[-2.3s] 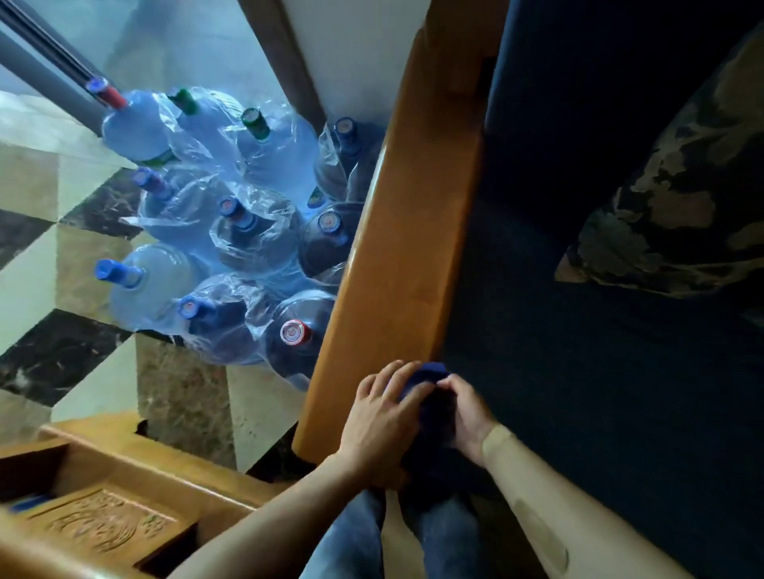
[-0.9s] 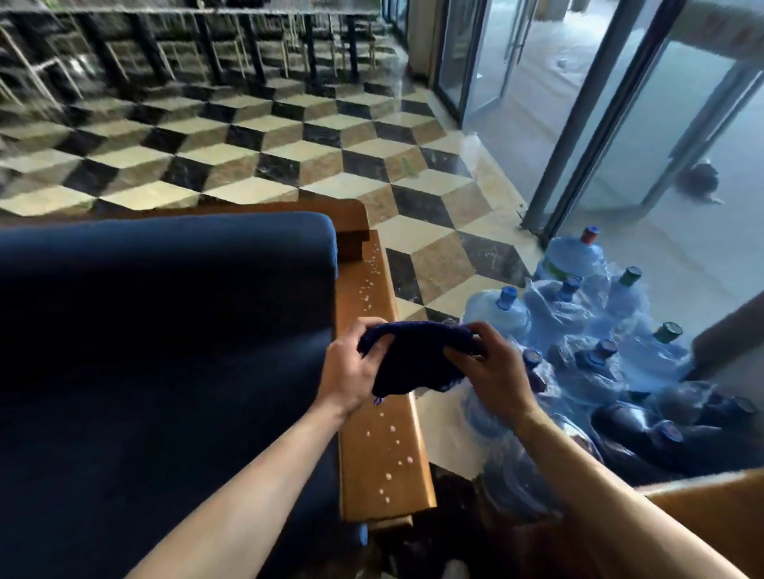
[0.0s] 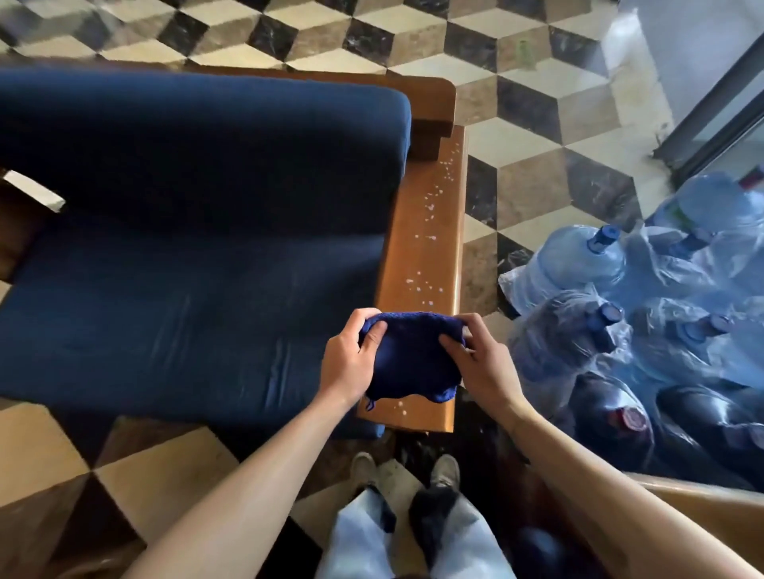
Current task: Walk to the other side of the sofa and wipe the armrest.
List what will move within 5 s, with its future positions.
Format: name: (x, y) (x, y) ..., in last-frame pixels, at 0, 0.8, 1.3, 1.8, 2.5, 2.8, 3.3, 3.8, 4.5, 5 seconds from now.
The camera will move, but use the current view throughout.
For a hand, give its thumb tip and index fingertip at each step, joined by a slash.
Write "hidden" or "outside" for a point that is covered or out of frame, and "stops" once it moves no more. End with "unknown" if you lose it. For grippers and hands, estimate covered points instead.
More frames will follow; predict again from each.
blue cloth: (413, 356) (413, 403) (427, 371) (405, 333) (420, 246) (437, 226) (414, 258) (448, 173) (455, 186) (459, 147)
left hand: (380, 319)/(383, 316) (396, 389)/(395, 365) (445, 396)/(454, 362) (423, 355)/(415, 325) (438, 254)/(437, 230) (455, 240)/(463, 221) (430, 274)/(436, 247) (472, 188)/(470, 166) (470, 205)/(473, 196) (475, 160)/(474, 147)
right hand: (445, 336)/(448, 327) (435, 389)/(443, 387) (471, 331)/(461, 333) (467, 319)/(457, 325) (471, 296)/(460, 299) (475, 294)/(465, 297) (478, 257)/(472, 266) (470, 241)/(465, 251) (463, 244)/(463, 250) (463, 237)/(459, 246)

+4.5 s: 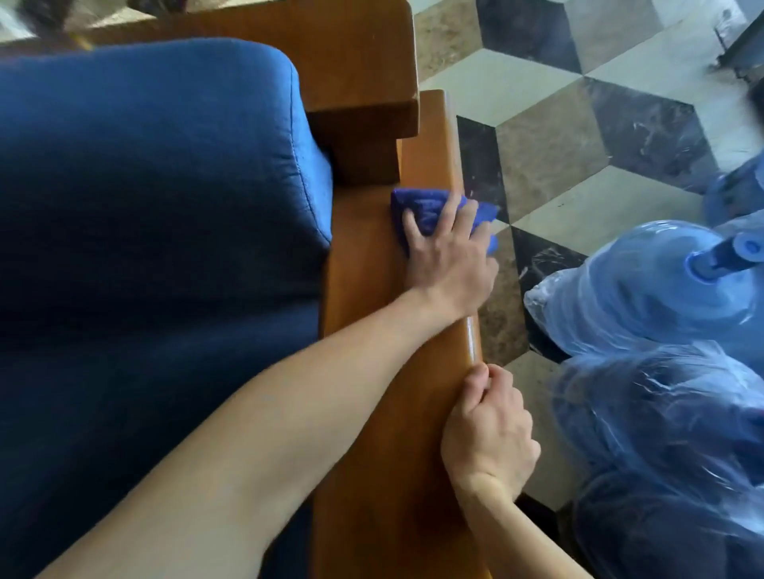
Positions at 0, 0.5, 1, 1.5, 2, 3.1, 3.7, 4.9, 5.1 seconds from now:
blue cloth: (442, 223) (438, 126) (457, 156) (472, 304) hidden (334, 436) outside hidden hidden
left hand: (481, 267)/(482, 237) (474, 149)/(467, 119) (483, 211)/(469, 216) (497, 362)/(472, 349) unknown
right hand: (480, 374)/(481, 368) (480, 366)/(471, 362) (484, 364)/(474, 361) (591, 403)/(575, 394) outside outside outside unknown

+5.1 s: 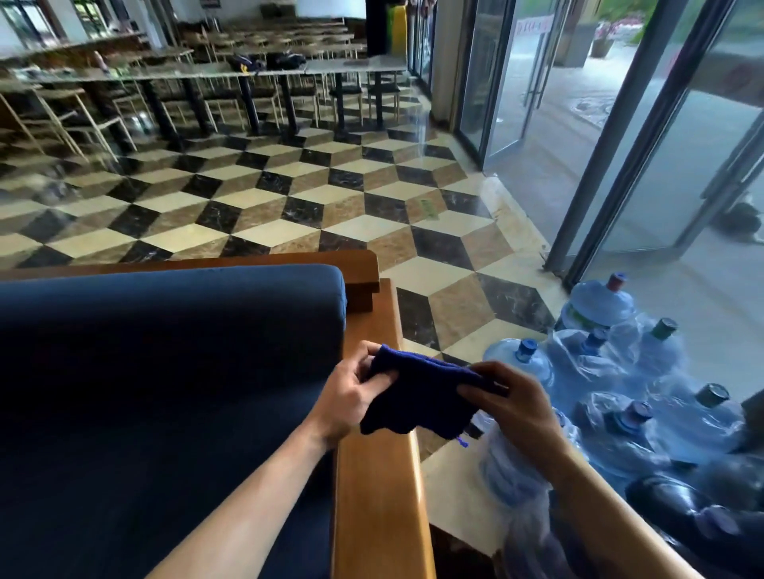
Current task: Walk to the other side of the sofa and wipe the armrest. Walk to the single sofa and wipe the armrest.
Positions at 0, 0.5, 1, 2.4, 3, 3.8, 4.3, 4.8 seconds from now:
blue cloth: (423, 394) (624, 368) (636, 318) (471, 159) (460, 131) (359, 115) (313, 125) (285, 130)
left hand: (391, 373)/(394, 366) (594, 337)/(563, 322) (581, 289)/(576, 276) (444, 137)/(446, 140) (435, 106)/(444, 112) (337, 109)/(337, 114) (293, 117)/(288, 125) (271, 125)/(268, 130)
right hand: (460, 394)/(461, 377) (664, 345)/(681, 328) (680, 295)/(696, 279) (492, 132)/(489, 137) (473, 112)/(474, 121) (369, 105)/(367, 99) (318, 113)/(315, 111) (282, 122)/(280, 116)

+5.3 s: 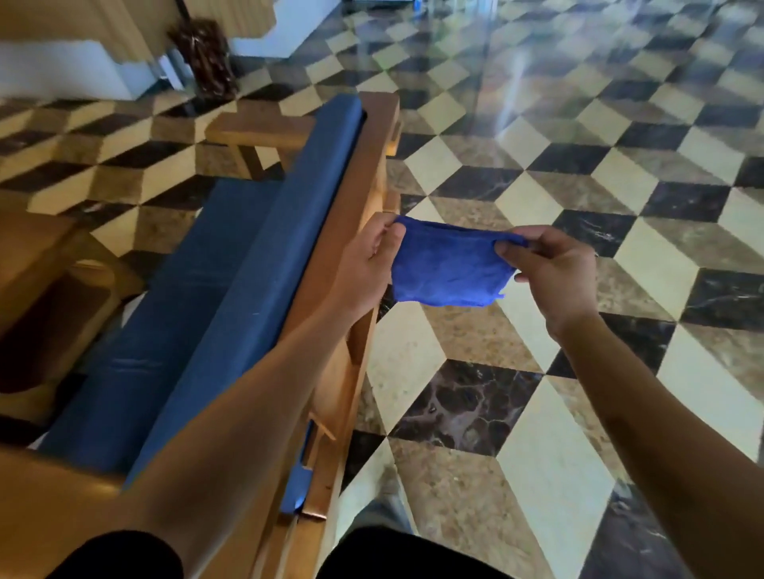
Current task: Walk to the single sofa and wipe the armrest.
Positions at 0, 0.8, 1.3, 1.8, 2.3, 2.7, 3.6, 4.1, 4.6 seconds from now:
blue cloth: (449, 263) (494, 109) (512, 57) (477, 19) outside outside outside (347, 21) (382, 62)
left hand: (401, 220)/(408, 224) (456, 77)/(464, 85) (479, 25)/(484, 33) outside/(450, 1) outside outside outside/(351, 8) (340, 29)/(341, 29) (391, 71)/(389, 69)
right hand: (500, 246)/(506, 234) (533, 91)/(541, 78) (542, 42)/(546, 29) (504, 5)/outside outside outside outside (341, 8)/(338, 7) (368, 60)/(367, 58)

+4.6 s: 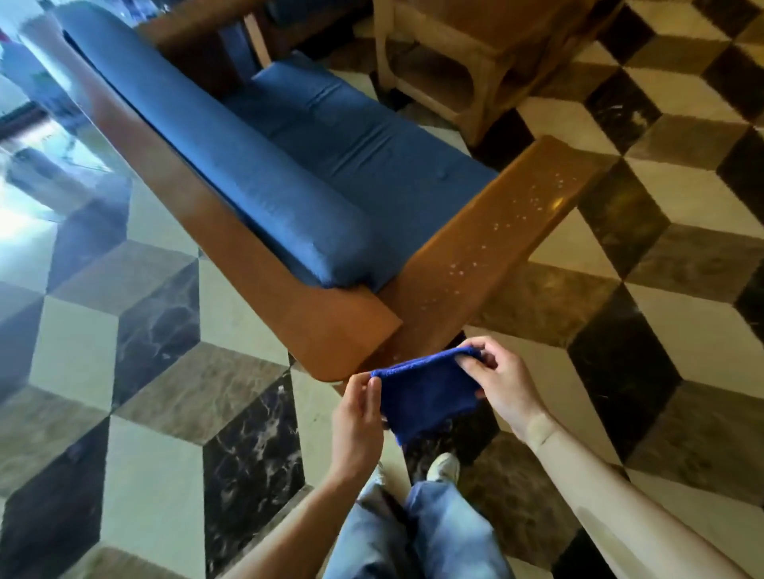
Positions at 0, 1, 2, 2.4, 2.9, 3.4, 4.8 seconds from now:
blue cloth: (427, 392) (406, 355) (428, 287) (447, 290) (494, 231) (482, 242) (557, 150)
left hand: (372, 385)/(385, 388) (365, 382)/(379, 393) (445, 279)/(445, 273) (460, 297)/(443, 276) (508, 246)/(516, 220) (483, 271)/(510, 257) (570, 158)/(574, 149)
right hand: (456, 360)/(456, 357) (389, 376)/(401, 349) (423, 310)/(433, 286) (482, 287)/(500, 274) (468, 287)/(494, 281) (497, 262)/(519, 268) (515, 242)/(538, 245)

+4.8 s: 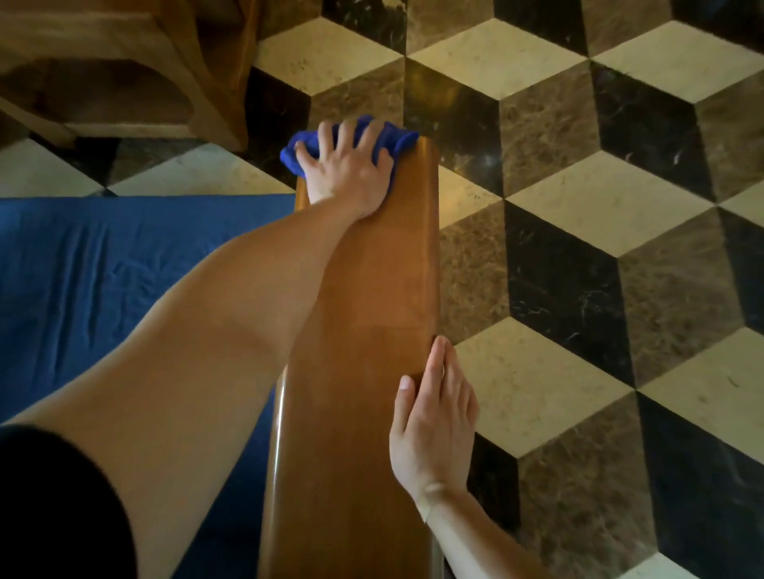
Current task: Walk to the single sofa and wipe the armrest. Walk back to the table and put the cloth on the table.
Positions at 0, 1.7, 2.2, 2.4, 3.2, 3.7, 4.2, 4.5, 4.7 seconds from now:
blue cloth: (349, 148) (448, 274) outside outside hidden hidden hidden hidden hidden
left hand: (379, 153)/(371, 129) (461, 309)/(437, 307) outside outside unknown
right hand: (406, 378)/(440, 344) (482, 387)/(496, 357) (463, 513)/(454, 479) outside/(437, 562) unknown

